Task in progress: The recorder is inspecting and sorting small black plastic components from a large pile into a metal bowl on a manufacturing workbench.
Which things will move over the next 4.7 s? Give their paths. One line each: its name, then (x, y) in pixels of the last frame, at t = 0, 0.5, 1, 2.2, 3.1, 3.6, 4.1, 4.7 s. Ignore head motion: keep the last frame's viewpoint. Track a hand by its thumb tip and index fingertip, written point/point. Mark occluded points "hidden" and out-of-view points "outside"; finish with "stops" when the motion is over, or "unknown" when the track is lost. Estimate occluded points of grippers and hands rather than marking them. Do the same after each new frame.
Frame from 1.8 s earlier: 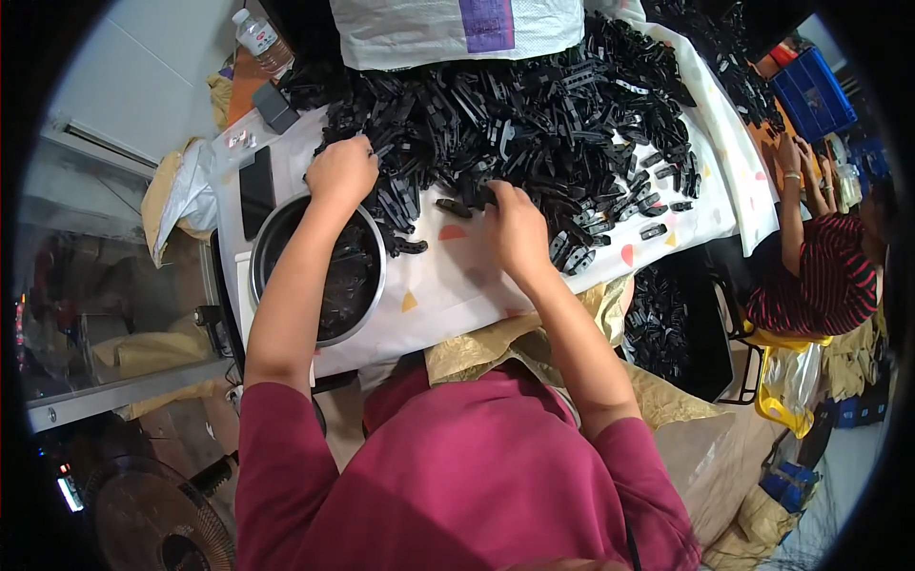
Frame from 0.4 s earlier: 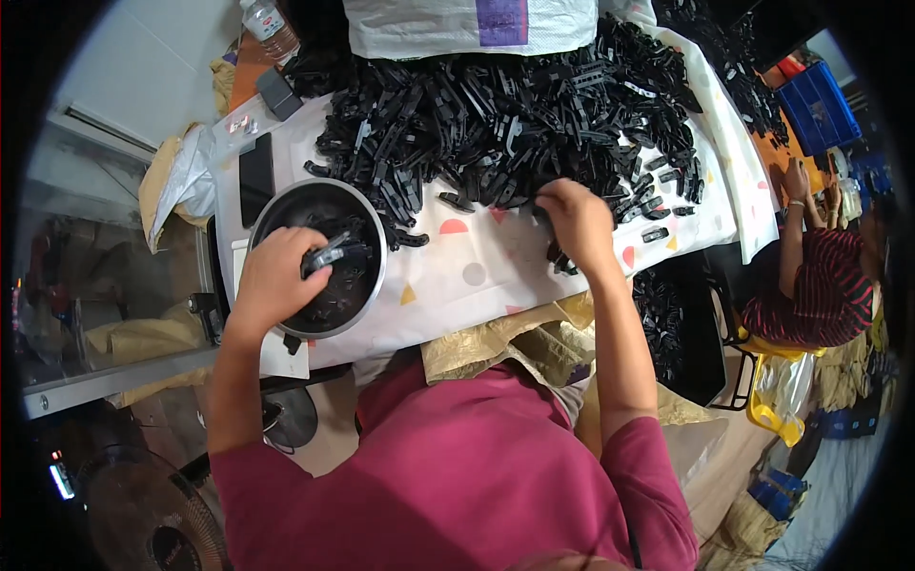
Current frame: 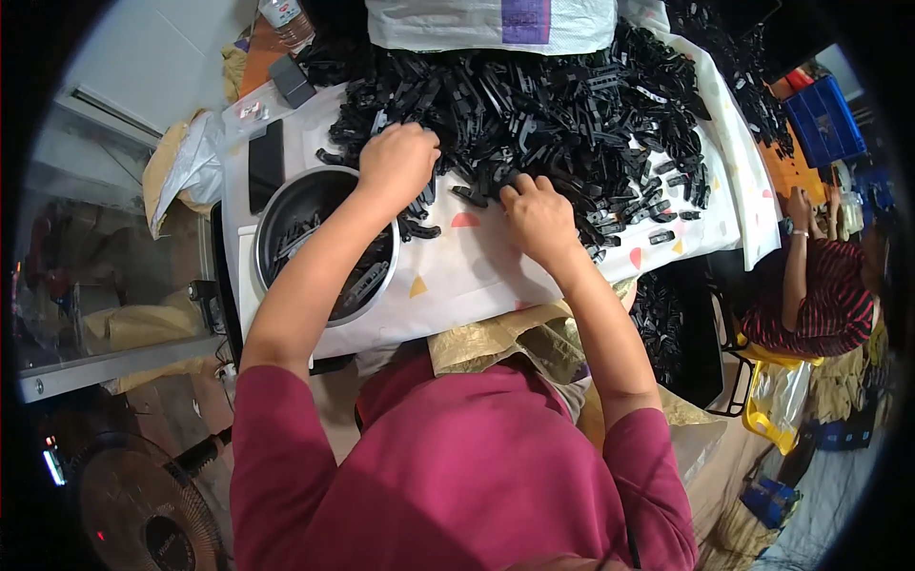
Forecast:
long black plastic piece: hidden (441, 172) (480, 194) (489, 230) hidden hidden hidden hidden
short black plastic lever: (512, 181) (502, 209) (520, 201) (518, 241) hidden hidden hidden hidden
long black plastic piece: hidden hidden hidden hidden (490, 164) (509, 216) (459, 244) hidden
short black plastic lever: hidden hidden hidden hidden (525, 220) (514, 234) (475, 254) hidden
short black plastic lever: (469, 196) (469, 196) (469, 196) (469, 196) (469, 196) (469, 196) (469, 196) (487, 209)
left hand: (433, 156)/(427, 153) (438, 172)/(433, 177) (481, 203)/(471, 188) (490, 257)/(485, 219) (479, 165)/(475, 161) (501, 245)/(494, 210) (460, 262)/(460, 234) (419, 145)/(424, 135)
right hand: (517, 206)/(517, 201) (509, 221)/(510, 204) (506, 217)/(532, 200) (502, 251)/(531, 224) (515, 234)/(524, 223) (523, 250)/(536, 225) (469, 267)/(478, 245) (488, 221)/(491, 197)

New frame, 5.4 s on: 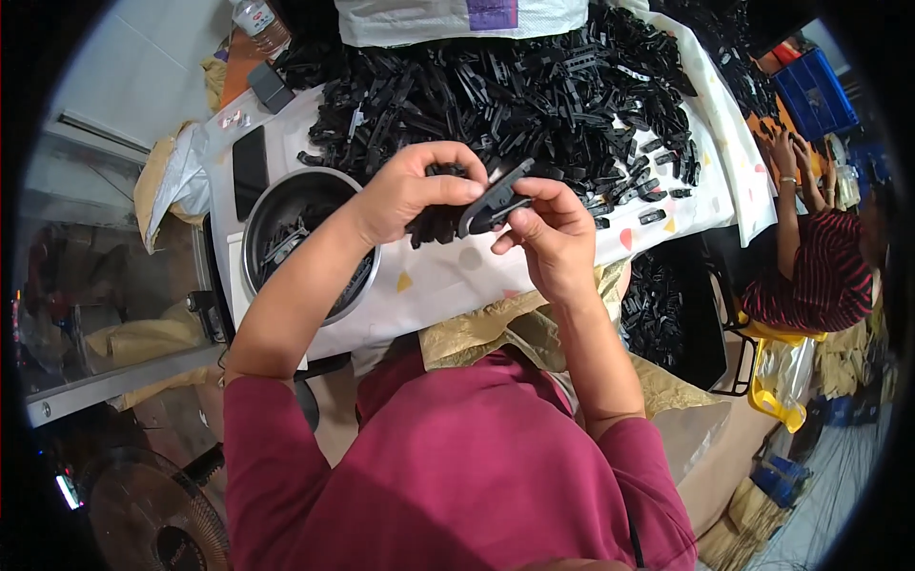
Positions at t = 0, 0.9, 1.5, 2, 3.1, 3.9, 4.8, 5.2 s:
long black plastic piece: hidden (478, 179) (495, 197) (326, 215) hidden hidden hidden hidden
long black plastic piece: hidden hidden hidden hidden hidden (473, 180) (435, 199) hidden
short black plastic lever: hidden hidden hidden hidden (498, 193) (488, 201) (445, 210) hidden
left hand: (477, 186)/(477, 183) (470, 174)/(476, 171) (487, 236)/(488, 190) (334, 239)/(326, 207) (394, 192)/(395, 192) (443, 170)/(465, 156) (414, 179)/(426, 157) (419, 164)/(399, 160)
right hand: (516, 212)/(516, 186) (523, 214)/(523, 195) (508, 214)/(533, 177) (430, 222)/(442, 183) (499, 201)/(509, 193) (497, 220)/(510, 193) (478, 227)/(483, 203) (488, 188)/(490, 177)

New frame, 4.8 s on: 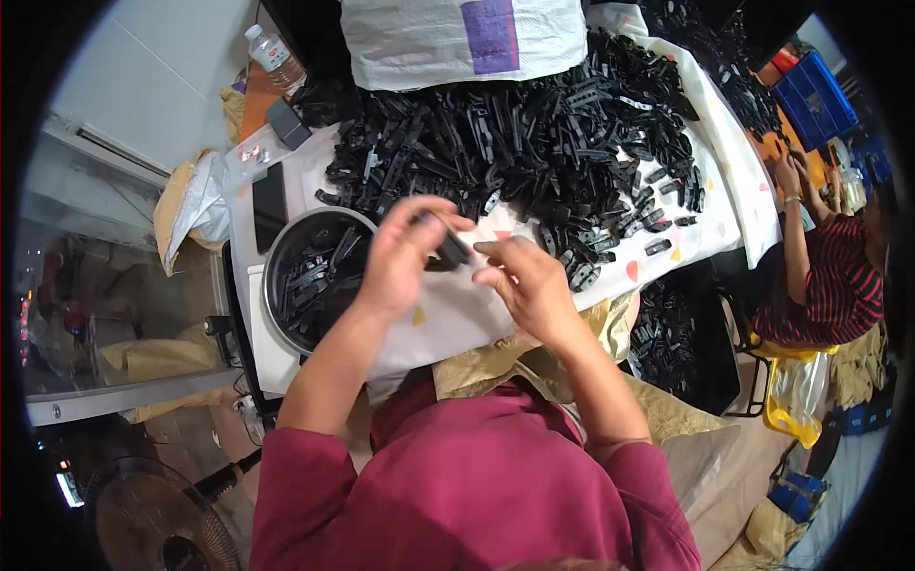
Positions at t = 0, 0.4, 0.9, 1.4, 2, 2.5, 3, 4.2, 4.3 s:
long black plastic piece: hidden (427, 210) (449, 209) (482, 216) (482, 237) (398, 202) hidden hidden hidden
short black plastic lever: hidden (486, 218) (506, 206) (494, 226) (488, 255) hidden hidden hidden hidden
long black plastic piece: (434, 261) (434, 261) (434, 261) (434, 261) (434, 261) (434, 261) (449, 250) (480, 252) (479, 252)
left hand: (426, 221)/(438, 199) (433, 202)/(413, 198) (437, 217)/(429, 216) (458, 207)/(478, 206) (476, 268)/(473, 225) (411, 191)/(416, 181) (451, 275)/(455, 273) (484, 286)/(485, 249) (480, 288)/(480, 250)
right hand: (488, 266)/(492, 242) (499, 225)/(501, 214) (508, 216)/(506, 211) (504, 231)/(504, 203) (491, 264)/(511, 227) (577, 232)/(588, 209) (516, 228)/(509, 215) (497, 272)/(506, 237) (493, 274)/(501, 236)

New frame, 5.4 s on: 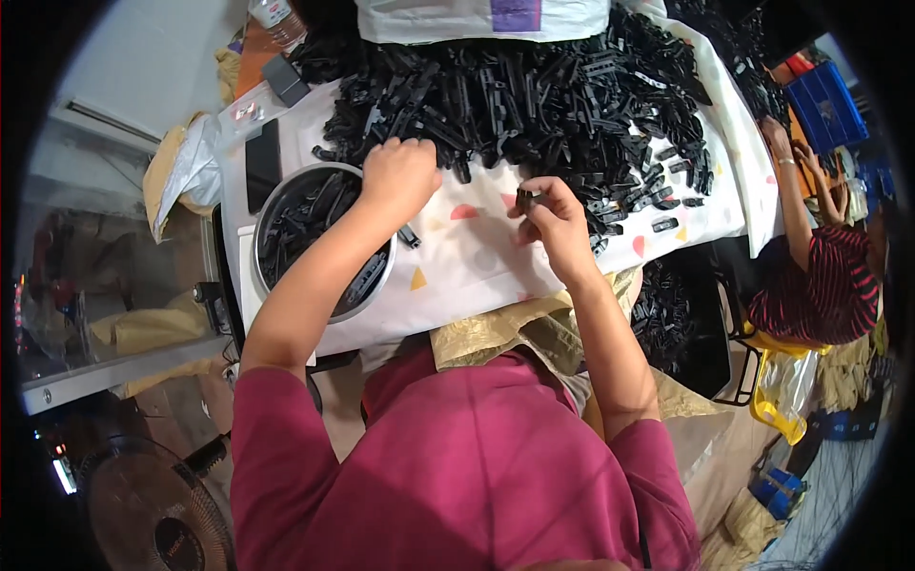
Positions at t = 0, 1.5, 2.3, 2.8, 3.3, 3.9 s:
long black plastic piece: hidden hidden (446, 165) (439, 186) (459, 194) (492, 211)
short black plastic lever: hidden hidden (538, 180) (503, 226) (497, 214) (497, 229)
left hand: (431, 168)/(419, 164) (389, 171)/(402, 148) (453, 138)/(450, 161) (436, 158)/(444, 174) (455, 173)/(461, 183) (481, 267)/(474, 209)
right hand: (526, 205)/(522, 194) (518, 217)/(528, 185) (550, 196)/(556, 176) (506, 238)/(529, 229) (506, 202)/(510, 181) (490, 247)/(512, 215)

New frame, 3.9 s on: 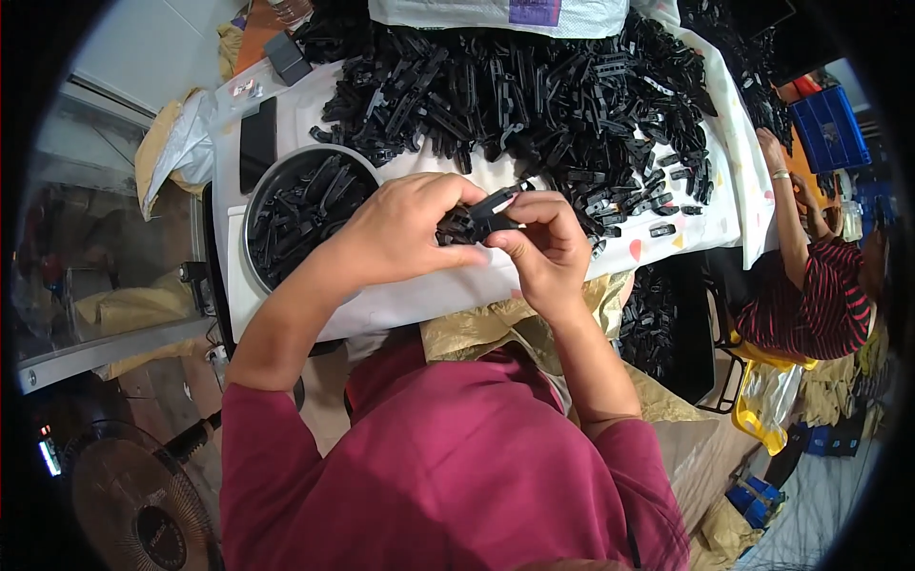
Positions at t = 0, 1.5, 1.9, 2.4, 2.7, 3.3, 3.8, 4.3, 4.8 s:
long black plastic piece: hidden (503, 183) (482, 217) hidden hidden hidden hidden hidden hidden
long black plastic piece: hidden hidden hidden hidden (483, 141) (475, 195) (499, 202) (509, 217) (435, 142)
short black plastic lever: hidden hidden hidden (535, 230) (542, 223) (511, 208) (504, 230) (509, 235) hidden
left hand: (478, 261)/(475, 202) (491, 189)/(502, 170) (471, 235)/(488, 204) (474, 159)/(469, 136) (477, 150)/(466, 137) (487, 173)/(476, 162) (461, 187)/(471, 172) (512, 255)/(498, 209) (458, 136)/(448, 117)
right hand: (489, 241)/(514, 210) (505, 213)/(515, 201) (488, 236)/(504, 205) (527, 237)/(545, 219) (528, 233)/(548, 227) (518, 221)/(524, 191) (514, 250)/(523, 237) (507, 242)/(539, 212) (540, 218)/(554, 201)

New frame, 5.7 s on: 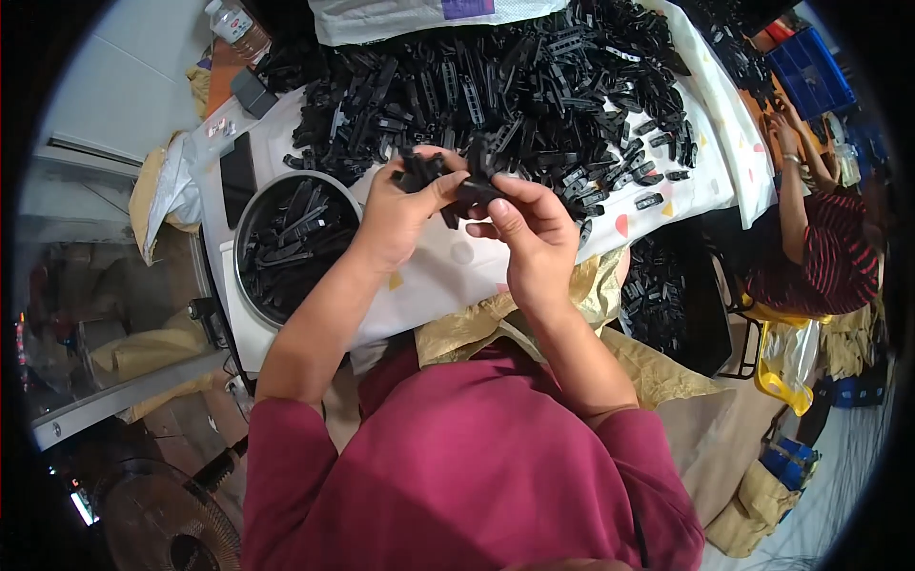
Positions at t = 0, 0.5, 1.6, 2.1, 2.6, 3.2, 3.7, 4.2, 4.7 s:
long black plastic piece: hidden hidden hidden hidden (441, 156) (439, 188) (466, 227) (463, 161) (431, 156)
short black plastic lever: hidden hidden hidden (545, 231) (543, 204) (496, 216) (467, 247) hidden hidden
short black plastic lever: hidden hidden hidden hidden hidden hidden hidden (552, 219) (518, 205)
left hand: (466, 179)/(460, 162) (457, 185)/(462, 163) (302, 232)/(283, 206) (384, 213)/(346, 162) (450, 152)/(432, 153) (430, 168)/(440, 186) (468, 246)/(472, 223) (470, 181)/(464, 168) (462, 157)/(452, 158)
right hand: (495, 204)/(493, 178) (493, 208)/(488, 176) (455, 257)/(473, 188) (556, 222)/(560, 204) (538, 221)/(556, 218) (521, 232)/(501, 205) (487, 248)/(482, 230) (548, 216)/(561, 199) (511, 219)/(529, 209)

